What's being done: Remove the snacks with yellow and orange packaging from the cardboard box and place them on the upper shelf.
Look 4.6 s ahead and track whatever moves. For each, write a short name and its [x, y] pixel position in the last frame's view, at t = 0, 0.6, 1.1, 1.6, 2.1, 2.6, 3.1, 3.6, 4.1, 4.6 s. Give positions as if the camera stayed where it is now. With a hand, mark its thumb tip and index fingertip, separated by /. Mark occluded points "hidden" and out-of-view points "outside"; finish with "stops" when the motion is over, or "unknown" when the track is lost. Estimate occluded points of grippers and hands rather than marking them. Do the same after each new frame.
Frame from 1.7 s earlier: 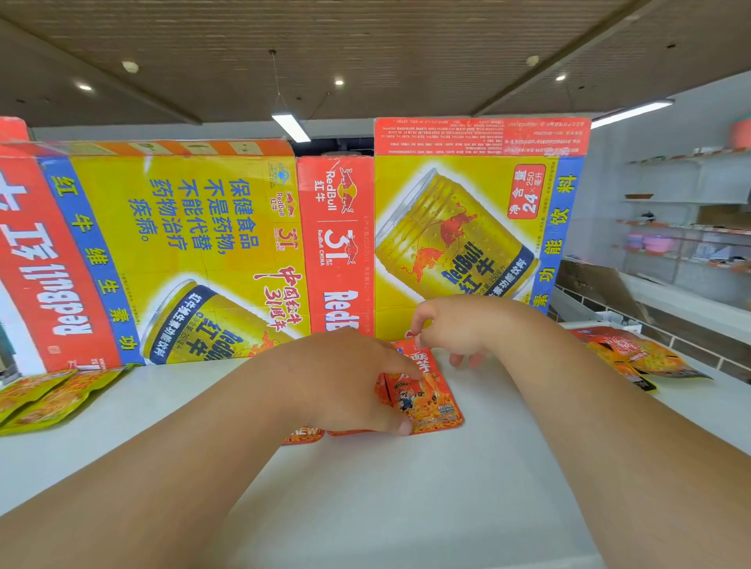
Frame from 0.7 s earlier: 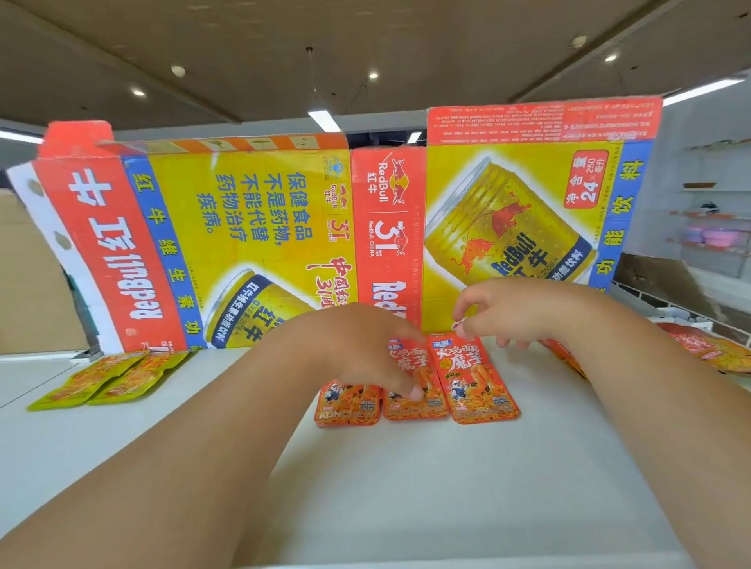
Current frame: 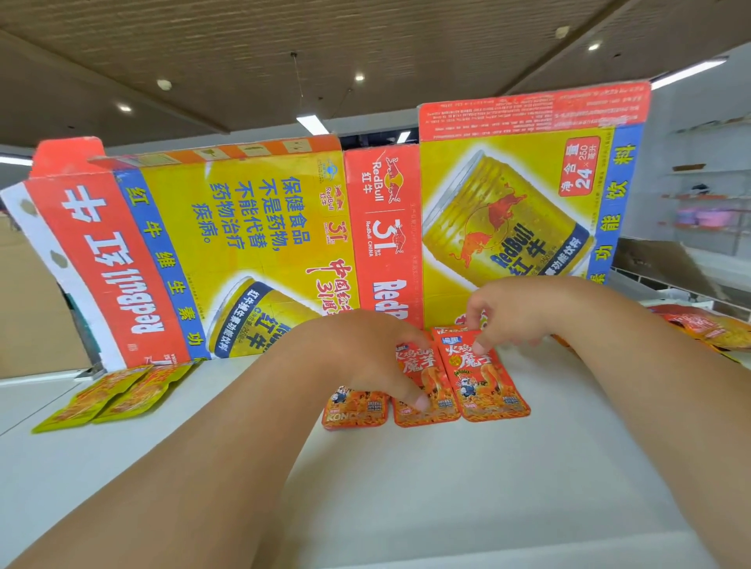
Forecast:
left hand: [431, 404]/[434, 340] [395, 347]/[389, 317] [383, 402]/[371, 376] [320, 367]/[301, 333] outside outside outside outside outside outside
right hand: [470, 352]/[472, 331] [433, 324]/[435, 312] [410, 342]/[410, 332] [345, 324]/[342, 312] outside outside outside outside outside outside

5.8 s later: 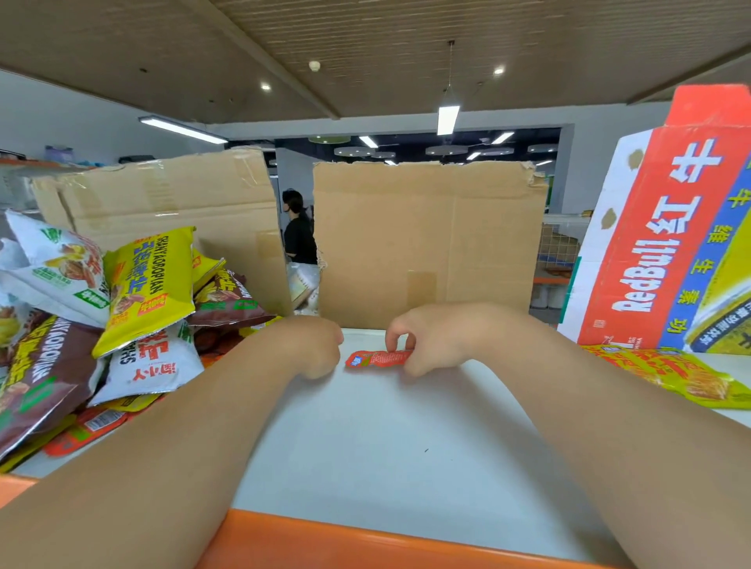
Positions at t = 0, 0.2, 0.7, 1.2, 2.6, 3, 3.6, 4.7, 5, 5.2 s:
orange snack packet: [383, 359] [413, 346] [438, 371] [447, 368] outside outside outside outside outside outside
small yellow snack packet: hidden hidden [341, 368] [338, 366] outside outside outside outside stops
left hand: [326, 344]/[334, 344] [337, 336]/[352, 330] [352, 380]/[380, 350] [347, 356]/[351, 330] outside/[737, 319] outside outside outside outside outside
right hand: [409, 370]/[391, 355] [439, 336]/[428, 350] [431, 373]/[428, 338] [436, 384]/[422, 342] outside outside outside outside outside outside

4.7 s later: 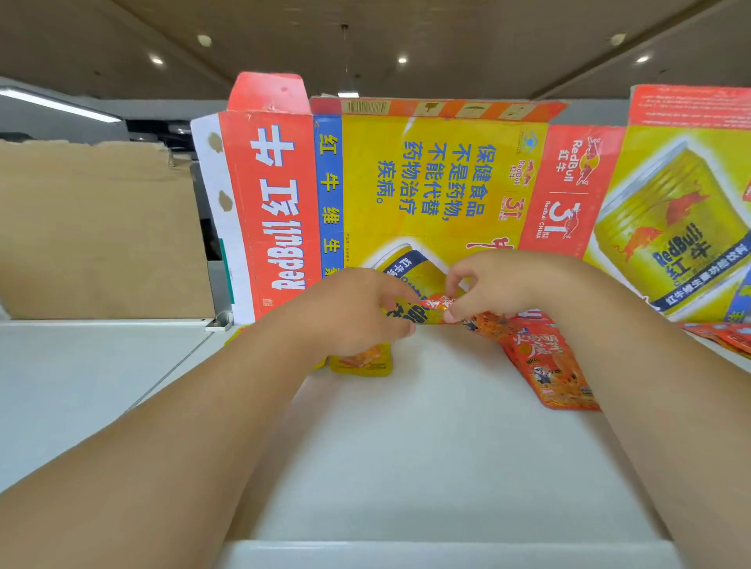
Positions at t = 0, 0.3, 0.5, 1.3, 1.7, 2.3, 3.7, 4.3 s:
orange snack packet: [475, 318] [519, 315] [550, 323] [610, 362] [610, 361] [613, 366] hidden hidden
left hand: [413, 320]/[421, 295] [457, 330]/[469, 295] [499, 349]/[509, 304] [532, 378]/[533, 318] [566, 420]/[570, 369] [570, 426]/[574, 381] [43, 392]/[58, 330] outside
right hand: [439, 317]/[448, 300] [477, 302]/[492, 285] [518, 329]/[548, 312] [593, 358]/[625, 350] [587, 360]/[619, 349] [587, 364]/[620, 351] [115, 338]/[129, 314] outside

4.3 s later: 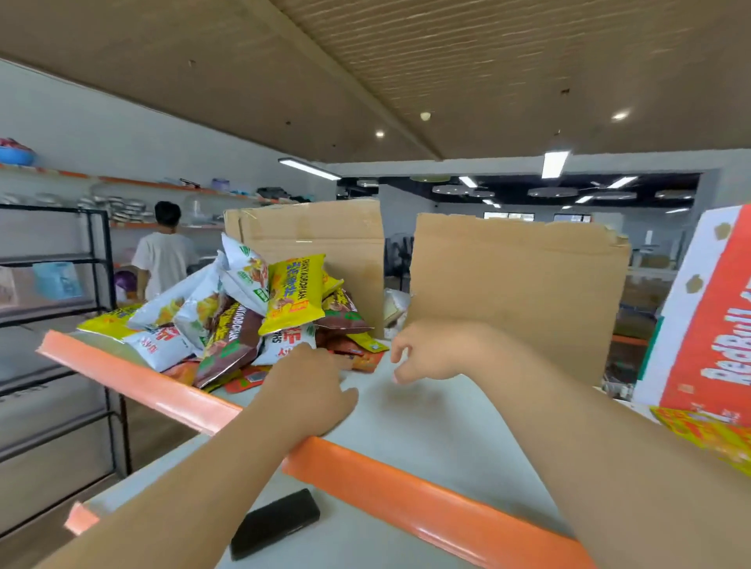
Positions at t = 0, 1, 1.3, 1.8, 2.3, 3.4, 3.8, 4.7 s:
orange snack packet: [361, 360] [379, 379] [378, 380] [388, 379] [426, 400] [459, 385] [602, 398] outside
orange and black snack packet: hidden hidden [342, 375] [355, 364] [361, 384] [380, 378] [508, 388] outside
left hand: [356, 386]/[355, 363] [362, 376]/[354, 379] [364, 388]/[349, 372] [326, 367]/[350, 339] [366, 381]/[361, 358] [377, 401]/[376, 368] [518, 407]/[502, 371] outside
right hand: [392, 374]/[394, 362] [377, 380]/[403, 394] [364, 392]/[374, 381] [394, 392]/[398, 377] [398, 406]/[410, 381] [421, 380]/[435, 363] [560, 395]/[581, 375] outside

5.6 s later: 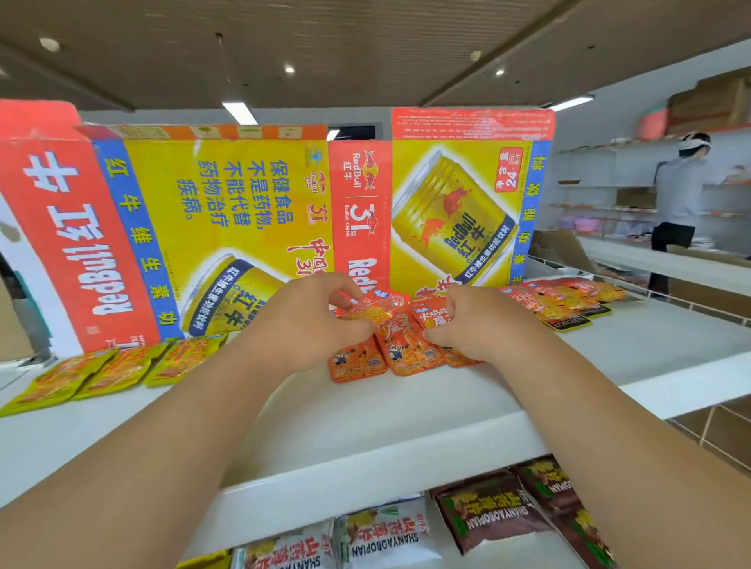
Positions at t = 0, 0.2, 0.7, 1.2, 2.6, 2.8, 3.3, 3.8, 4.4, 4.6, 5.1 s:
orange snack packet: [442, 326] [443, 326] [444, 316] [445, 306] stops
orange and black snack packet: [371, 311] [373, 312] [374, 303] [420, 279] [600, 252] [590, 263] [584, 288] [589, 290] [595, 290] stops
left hand: [372, 322]/[364, 299] [374, 324]/[365, 300] [390, 315]/[375, 282] [394, 325]/[410, 303] [551, 267]/[546, 249] [551, 289]/[546, 277] [577, 315]/[552, 315] [565, 321]/[558, 305] [566, 320]/[560, 304] [566, 320]/[561, 306] [563, 314]/[566, 297]
right hand: [425, 328]/[454, 317] [422, 326]/[454, 319] [401, 306]/[408, 312] [404, 310]/[422, 272] [577, 264]/[609, 263] [565, 272]/[597, 269] [559, 285]/[584, 286] [563, 296]/[586, 287] [565, 295]/[586, 285] [565, 296]/[580, 286] [565, 290]/[575, 283]

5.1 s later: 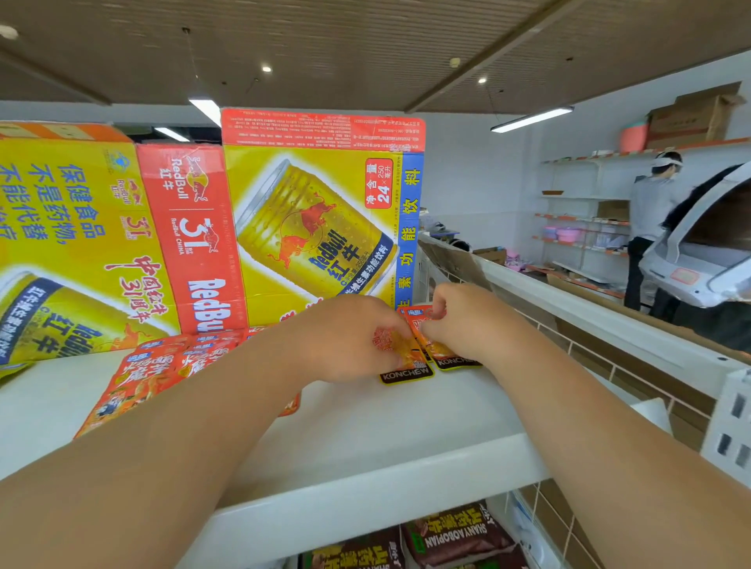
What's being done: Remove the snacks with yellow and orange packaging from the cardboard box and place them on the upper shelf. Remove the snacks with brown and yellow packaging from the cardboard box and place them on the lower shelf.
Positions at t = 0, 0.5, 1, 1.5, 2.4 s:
left hand: [402, 357]/[416, 334] [249, 294]/[266, 264] outside unknown
right hand: [422, 324]/[436, 317] [303, 254]/[317, 240] outside outside outside

